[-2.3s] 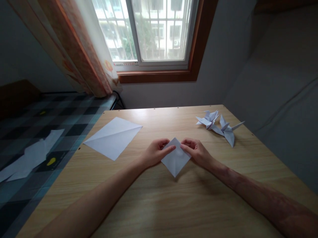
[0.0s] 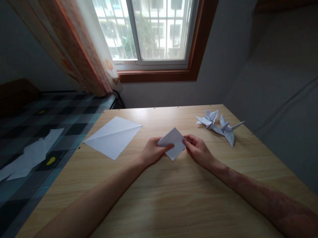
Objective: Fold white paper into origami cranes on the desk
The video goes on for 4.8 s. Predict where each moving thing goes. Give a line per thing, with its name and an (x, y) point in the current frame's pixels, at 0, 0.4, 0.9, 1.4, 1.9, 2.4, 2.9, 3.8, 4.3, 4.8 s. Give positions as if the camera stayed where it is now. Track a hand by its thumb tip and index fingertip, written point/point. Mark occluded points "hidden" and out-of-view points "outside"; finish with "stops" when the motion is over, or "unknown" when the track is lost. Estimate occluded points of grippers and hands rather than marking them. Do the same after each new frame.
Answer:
left hand: (175, 145)/(172, 146) (171, 138)/(166, 144) (173, 141)/(172, 142) (175, 152)/(180, 146) (175, 176)/(186, 153) (167, 152)/(172, 153) (166, 148)/(170, 146) (175, 156)/(175, 147) (175, 155)/(176, 148) (173, 156)/(180, 146)
right hand: (182, 140)/(180, 140) (180, 143)/(185, 148) (179, 144)/(182, 147) (182, 144)/(181, 138) (185, 143)/(182, 140) (183, 144)/(184, 137) (181, 145)/(182, 138) (181, 143)/(184, 136) (178, 146)/(177, 142) (180, 144)/(176, 137)

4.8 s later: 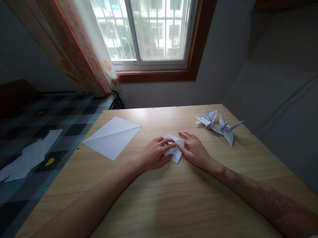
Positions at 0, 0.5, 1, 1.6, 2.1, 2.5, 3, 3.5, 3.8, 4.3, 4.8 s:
left hand: (172, 156)/(179, 146) (169, 150)/(174, 141) (168, 145)/(169, 137) stops
right hand: (179, 145)/(175, 137) (180, 148)/(170, 141) (177, 150)/(169, 143) (181, 151)/(168, 144) (178, 151)/(173, 139) (179, 151)/(171, 141) (178, 153)/(170, 141) (178, 154)/(168, 142) (179, 154)/(167, 143) (180, 154)/(169, 143) (180, 153)/(169, 146)

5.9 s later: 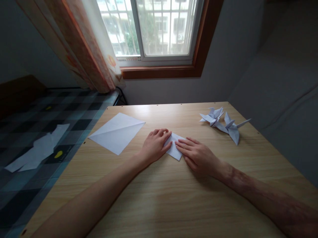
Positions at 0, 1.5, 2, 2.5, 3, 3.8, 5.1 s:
small folded white origami paper: (174, 147) (178, 146) (176, 146) (175, 146) (171, 137) (172, 141) (173, 141)
left hand: (172, 142)/(173, 134) (173, 144)/(176, 142) (171, 143)/(174, 136) (170, 142)/(172, 132) (169, 140)/(165, 134) (167, 141)/(171, 140) (167, 143)/(174, 133)
right hand: (185, 157)/(172, 146) (192, 164)/(181, 149) (189, 167)/(179, 151) (184, 154)/(175, 146) (179, 146)/(172, 139) (179, 151)/(170, 141) (181, 148)/(171, 139)

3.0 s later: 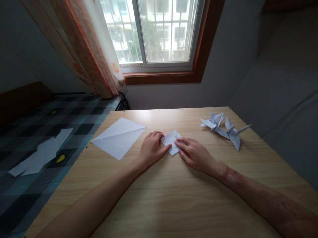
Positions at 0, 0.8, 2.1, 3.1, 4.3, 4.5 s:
left hand: (169, 145)/(165, 138) (168, 146)/(172, 145) (167, 148)/(174, 138) (169, 150)/(172, 150) (169, 148)/(172, 147) (169, 149)/(172, 144)

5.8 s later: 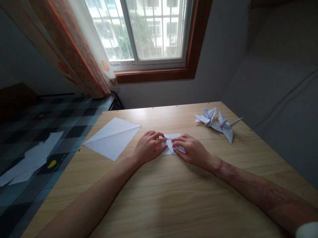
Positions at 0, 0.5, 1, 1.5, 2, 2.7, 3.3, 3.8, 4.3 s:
left hand: (167, 146)/(168, 142) (165, 142)/(162, 138) (161, 138)/(160, 139) (162, 140)/(161, 141) (160, 142)/(160, 143) (164, 143)/(166, 144) (163, 147)/(166, 147) (164, 146)/(165, 148) (164, 150)/(168, 150)
right hand: (175, 149)/(172, 149) (175, 149)/(173, 150) (175, 152)/(171, 149) (175, 151)/(173, 149) (177, 149)/(171, 143) (178, 145)/(182, 149) (180, 145)/(183, 147) stops

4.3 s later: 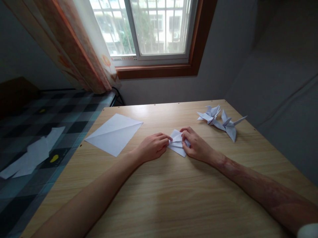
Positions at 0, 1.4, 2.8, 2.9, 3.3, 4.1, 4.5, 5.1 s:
left hand: (165, 146)/(170, 147) (168, 148)/(175, 147) (167, 156)/(173, 150) (167, 154)/(172, 151) (163, 149)/(167, 149) (171, 155)/(173, 151) (171, 157)/(176, 150) (171, 157)/(177, 150)

